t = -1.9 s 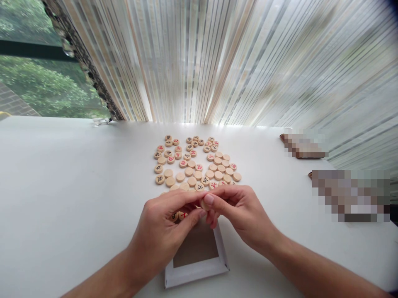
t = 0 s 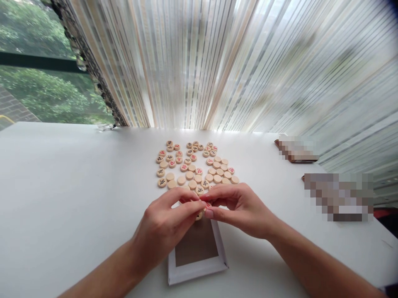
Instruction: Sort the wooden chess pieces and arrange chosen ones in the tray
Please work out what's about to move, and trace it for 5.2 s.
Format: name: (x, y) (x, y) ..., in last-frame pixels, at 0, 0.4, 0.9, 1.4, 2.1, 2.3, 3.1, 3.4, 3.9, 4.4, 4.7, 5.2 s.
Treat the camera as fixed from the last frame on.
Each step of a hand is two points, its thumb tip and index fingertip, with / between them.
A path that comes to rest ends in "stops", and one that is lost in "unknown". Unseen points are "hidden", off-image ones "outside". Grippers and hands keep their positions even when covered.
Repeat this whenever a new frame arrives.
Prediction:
round wooden chess piece with red 相 character: (206, 204) (208, 209) (209, 215) stops
left hand: (195, 207)/(208, 208) (194, 204)/(203, 203) (186, 195)/(195, 194) (188, 197)/(196, 196) (187, 192)/(193, 192) (168, 173)/(173, 173) (158, 167)/(161, 169) (164, 172)/(167, 173) (160, 168)/(163, 169) (156, 169)/(161, 168) (161, 171)/(164, 170) (168, 173)/(172, 172)
right hand: (204, 216)/(196, 202) (205, 218)/(205, 209) (206, 222)/(211, 219) (210, 220)/(213, 221) (213, 203)/(220, 209) (234, 165)/(238, 178) (217, 149)/(215, 154) (208, 151)/(207, 154) (201, 162)/(197, 162) (207, 164)/(205, 168) (215, 154)/(214, 158) (193, 169)/(187, 167)

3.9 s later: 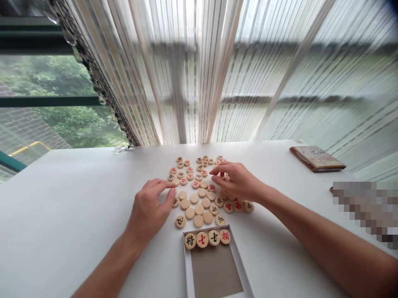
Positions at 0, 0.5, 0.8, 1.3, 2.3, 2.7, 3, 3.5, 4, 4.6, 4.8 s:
round wooden chess piece with red 相 character: (195, 185) (195, 185) (195, 185) (195, 185) (196, 193) (200, 201) (207, 212) (219, 227) (220, 229) (219, 226) (219, 226)
left hand: (173, 188)/(176, 188) (169, 188)/(174, 187) (174, 190)/(177, 188) (181, 192)/(184, 190) (185, 194)/(189, 193) (197, 198)/(200, 196) (213, 220)/(209, 211) (222, 229)/(222, 231) (226, 232)/(225, 229) (224, 227)/(224, 226) (223, 226)/(224, 224)
right hand: (213, 177)/(209, 178) (220, 180)/(218, 184) (228, 169)/(227, 173) (205, 186)/(199, 184) (198, 194)/(198, 194) (197, 201)/(187, 197) (208, 220)/(206, 205) (223, 230)/(217, 221) (224, 235)/(221, 224) (222, 230)/(215, 218) (222, 228)/(212, 214)

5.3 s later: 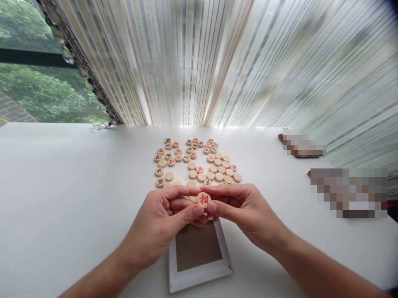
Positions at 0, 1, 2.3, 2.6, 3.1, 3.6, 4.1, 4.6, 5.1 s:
round wooden chess piece with red 相 character: (203, 200) (207, 209) (207, 205) (210, 207) (213, 209) (207, 205) (204, 201) (204, 197) (206, 203)
left hand: (206, 207)/(205, 194) (210, 216)/(211, 211) (210, 214)/(210, 202) (210, 216)/(210, 204) (213, 224)/(215, 210) (207, 214)/(206, 207) (206, 208)/(205, 193) (205, 205)/(207, 191) (207, 210)/(209, 193)
right hand: (206, 207)/(200, 191) (207, 210)/(206, 205) (208, 208)/(204, 201) (209, 236)/(212, 201) (209, 231)/(214, 208) (207, 216)/(207, 202) (207, 210)/(205, 195) (206, 211)/(202, 191) (205, 206)/(210, 220)

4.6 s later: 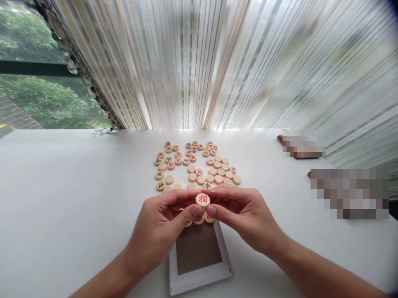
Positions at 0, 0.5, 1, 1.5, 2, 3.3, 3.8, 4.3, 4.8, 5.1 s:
round wooden chess piece with red 相 character: (203, 199) (204, 206) (207, 211) (206, 211) (210, 214) (206, 208) (211, 212) (212, 210) (211, 215) (211, 215)
left hand: (204, 207)/(205, 194) (206, 213)/(207, 196) (208, 219)/(211, 203) (212, 222)/(215, 203) (210, 223)/(216, 205) (204, 215)/(209, 203) (200, 213)/(211, 213) (190, 200)/(197, 197) stops
right hand: (205, 214)/(200, 194) (204, 209)/(209, 223) (198, 228)/(204, 217) (204, 208)/(209, 224) (201, 238)/(211, 219) (204, 228)/(200, 217) (209, 224)/(204, 213) (215, 217)/(213, 214) (214, 220)/(212, 219) (214, 220)/(212, 219)

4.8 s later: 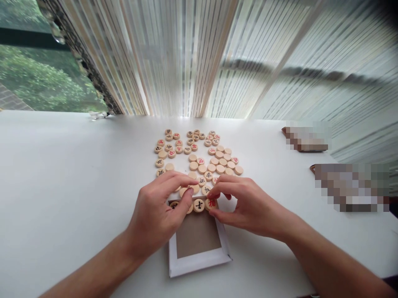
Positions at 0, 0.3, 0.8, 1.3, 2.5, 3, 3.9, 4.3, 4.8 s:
left hand: (190, 188)/(198, 187) (189, 188)/(198, 186) (188, 187)/(197, 184) (166, 164)/(167, 159) (167, 169)/(171, 167) (164, 168)/(170, 168) (147, 159)/(158, 158) (153, 160)/(161, 157) (152, 160)/(161, 157)
right hand: (214, 209)/(212, 208) (214, 209)/(212, 208) (214, 207)/(213, 207) (225, 167)/(227, 175) (228, 160)/(230, 172) (230, 157)/(233, 171) (228, 159)/(231, 171) (225, 156)/(224, 166) (188, 131)/(190, 126)

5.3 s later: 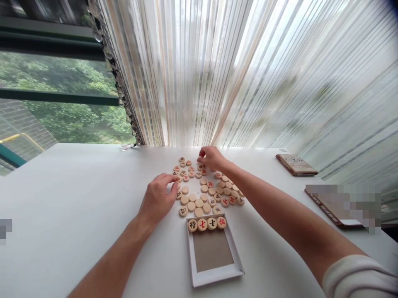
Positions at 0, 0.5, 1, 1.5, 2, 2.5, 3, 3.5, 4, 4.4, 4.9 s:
round wooden chess piece with black 象 character: (200, 160) (218, 193) (226, 198) (222, 210) (226, 213) (222, 208) (223, 207) (224, 210) (229, 215) (227, 216) (226, 211)
left hand: (176, 182)/(181, 180) (195, 191)/(198, 190) (212, 204)/(213, 202) (219, 211)/(222, 207) (223, 215)/(228, 211) (221, 212)/(224, 202) (224, 211)/(223, 200) (227, 216)/(226, 204) (223, 222)/(233, 214) (226, 222)/(232, 212) (221, 218)/(226, 207)
right hand: (196, 155)/(197, 151) (218, 193)/(214, 190) (229, 199)/(226, 192) (226, 214)/(225, 206) (225, 218)/(227, 209) (226, 214)/(224, 205) (225, 210)/(219, 202) (226, 222)/(220, 205) (225, 229)/(225, 218) (227, 214)/(224, 224) (225, 221)/(216, 204)

